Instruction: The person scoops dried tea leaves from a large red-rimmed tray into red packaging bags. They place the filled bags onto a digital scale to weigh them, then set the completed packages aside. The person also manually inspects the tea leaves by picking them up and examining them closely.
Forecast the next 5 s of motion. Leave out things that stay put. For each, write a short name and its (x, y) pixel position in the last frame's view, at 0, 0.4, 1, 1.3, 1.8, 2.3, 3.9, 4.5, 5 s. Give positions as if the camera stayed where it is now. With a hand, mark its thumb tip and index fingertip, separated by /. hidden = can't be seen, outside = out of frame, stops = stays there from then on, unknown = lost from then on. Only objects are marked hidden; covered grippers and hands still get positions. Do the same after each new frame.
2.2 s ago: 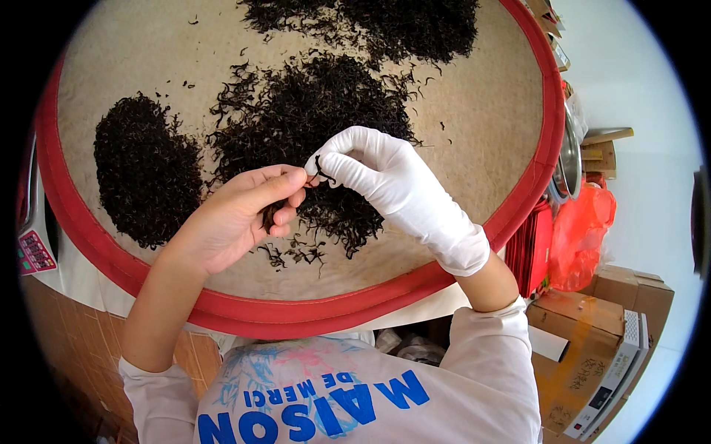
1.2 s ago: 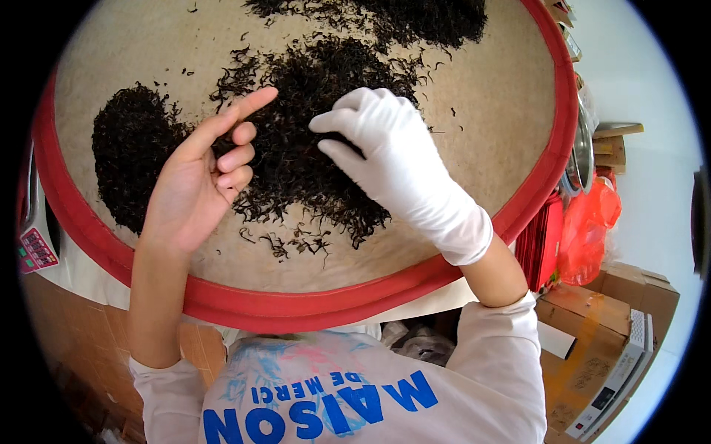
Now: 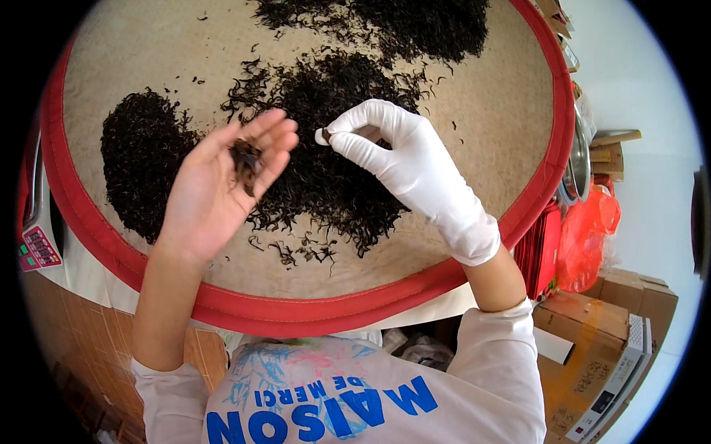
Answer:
small bunch of brownish tea leaves: (244, 162) (257, 168) (216, 148) (213, 149) (211, 147) (218, 153) (258, 172) (231, 164) (206, 150)
loose heap of dark tea leaves: (322, 153) (322, 153) (341, 152) (347, 149) (326, 152) (326, 152) (326, 152) (333, 151) (326, 158)
left hand: (237, 122)/(279, 117) (243, 127)/(291, 125) (199, 118)/(238, 99) (199, 121)/(227, 98) (205, 118)/(227, 103) (213, 122)/(232, 110) (248, 133)/(283, 139) (222, 128)/(246, 121) (196, 119)/(215, 106)
right hand: (332, 142)/(334, 137) (383, 116)/(390, 79) (375, 149)/(370, 102) (402, 108)/(394, 98) (389, 131)/(385, 95) (333, 114)/(337, 103) (337, 127)/(334, 109) (337, 96)/(354, 48) (367, 129)/(344, 88)

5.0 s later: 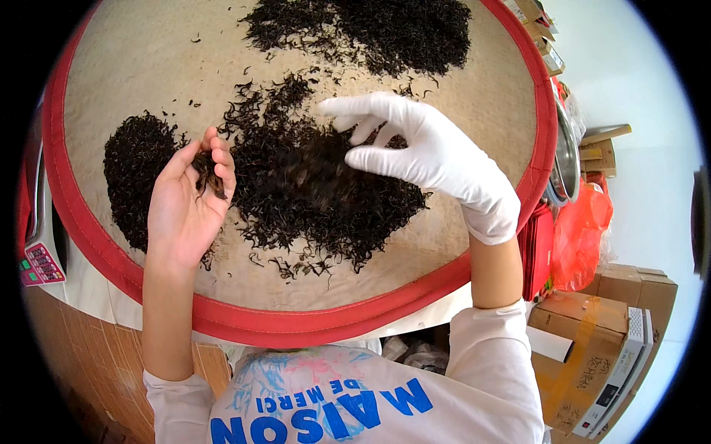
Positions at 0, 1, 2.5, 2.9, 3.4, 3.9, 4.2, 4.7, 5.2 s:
small bunch of brownish tea leaves: (207, 172) (206, 168) (244, 186) (249, 189) (230, 172) (205, 163) (202, 163) (201, 164) (194, 162)
loose heap of dark tea leaves: (320, 178) (318, 187) (318, 187) (318, 187) (306, 188) (312, 182) (311, 183) (311, 183) (303, 186)
left hand: (196, 142)/(214, 130) (195, 138)/(214, 126) (240, 148)/(263, 145) (242, 152)/(275, 151) (214, 142)/(246, 127) (188, 141)/(211, 124) (186, 139)/(208, 123) (182, 142)/(203, 126) (177, 139)/(196, 123)
right hand: (356, 150)/(334, 111) (311, 191)/(306, 175) (342, 142)/(342, 129) (338, 147)/(322, 122) (325, 218)/(304, 138) (346, 150)/(327, 103) (355, 146)/(336, 126) (368, 180)/(356, 144) (340, 181)/(320, 134)

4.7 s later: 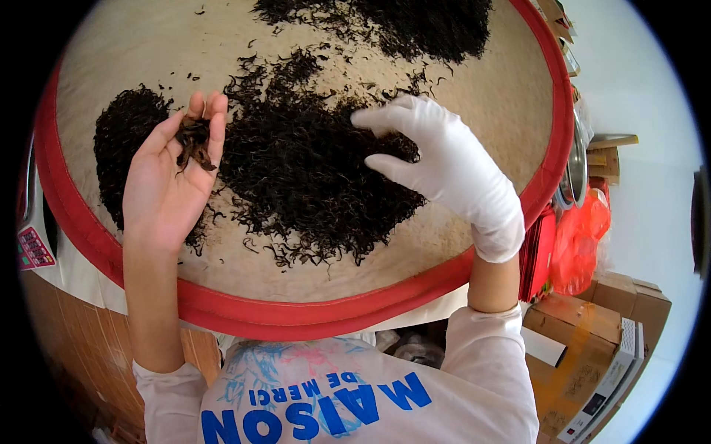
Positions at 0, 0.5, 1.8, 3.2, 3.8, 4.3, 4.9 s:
small bunch of brownish tea leaves: (194, 141) (187, 140) (191, 141) (232, 157) (233, 154) (231, 152) (266, 170)
left hand: (176, 118)/(199, 100) (170, 115)/(191, 97) (174, 116)/(195, 95) (217, 123)/(251, 119) (219, 122)/(249, 117) (214, 122)/(245, 115) (240, 130)/(284, 134)
right hand: (374, 166)/(364, 127) (344, 166)/(325, 114) (351, 145)/(348, 129) (337, 129)/(332, 114) (340, 115)/(357, 111) (347, 103)/(337, 107) (305, 140)/(292, 123)

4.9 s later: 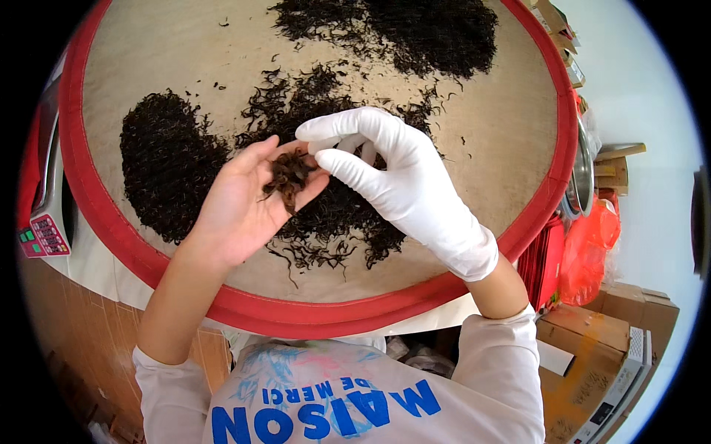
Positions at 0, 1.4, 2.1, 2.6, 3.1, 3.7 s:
small bunch of brownish tea leaves: (289, 176) (214, 143) stops
loose heap of dark tea leaves: (331, 202) (325, 169) (342, 169) stops
left hand: (266, 138)/(307, 143) (197, 119)/(223, 99) stops
right hand: (328, 149)/(317, 133) (357, 183)/(367, 160) (385, 151)/(398, 97) (369, 146)/(365, 122) (388, 125)/(383, 107) (363, 187)/(365, 171)

